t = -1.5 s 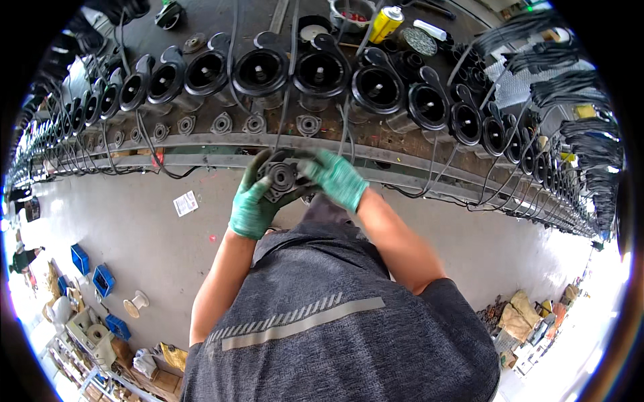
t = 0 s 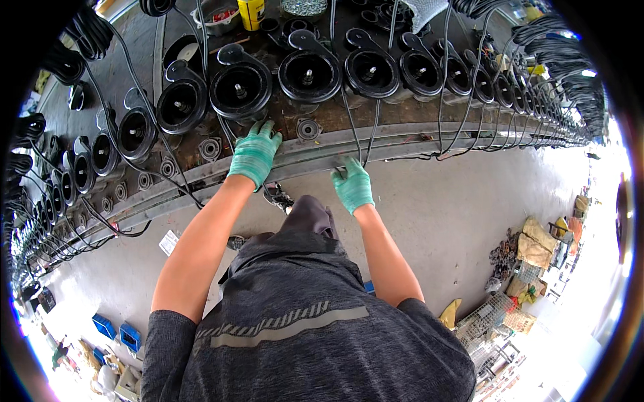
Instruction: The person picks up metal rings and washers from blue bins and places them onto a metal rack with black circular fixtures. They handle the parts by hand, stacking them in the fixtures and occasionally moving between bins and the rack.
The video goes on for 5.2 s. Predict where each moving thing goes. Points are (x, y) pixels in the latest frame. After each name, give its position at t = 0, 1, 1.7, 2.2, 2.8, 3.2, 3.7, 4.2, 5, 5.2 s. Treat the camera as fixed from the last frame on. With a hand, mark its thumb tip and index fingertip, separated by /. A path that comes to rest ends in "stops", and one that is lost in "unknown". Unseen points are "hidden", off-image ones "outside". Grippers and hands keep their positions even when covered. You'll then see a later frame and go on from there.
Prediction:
left hand: (266, 149)/(278, 133) (249, 332)/(247, 331) (223, 350)/(228, 347) (222, 349)/(226, 343) (159, 377)/(158, 370) (141, 390)/(141, 383) (127, 366)/(128, 361) (131, 354)/(132, 350) stops
right hand: (333, 170)/(338, 161) (195, 213)/(194, 206) (177, 228)/(179, 222) (114, 295)/(116, 293) (104, 311)/(105, 305) (102, 327)/(105, 322) (119, 346)/(122, 343) (128, 327)/(131, 327) stops

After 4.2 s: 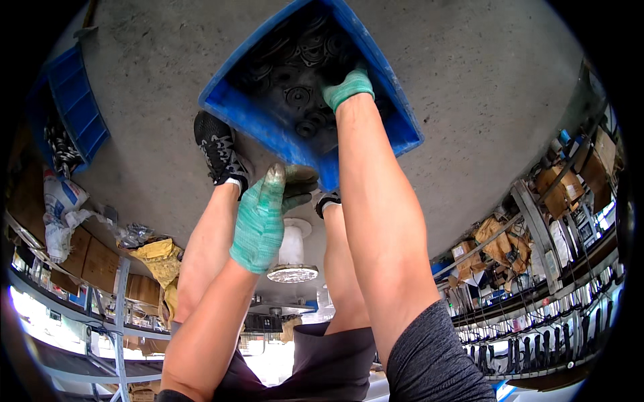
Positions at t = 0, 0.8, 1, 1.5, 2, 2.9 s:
stack of dark metal flange plates: hidden hidden hidden hidden (320, 65) (314, 231)
left hand: (277, 167)/(307, 177) (215, 136)/(261, 145) (223, 138)/(267, 148) (240, 142)/(282, 151) (235, 142)/(275, 148) (287, 212)/(327, 179)
right hand: (353, 51)/(333, 39) (353, 53)/(334, 43) (344, 49)/(330, 48) (328, 22)/(331, 27) (318, 58)/(335, 54) (298, 259)/(327, 184)

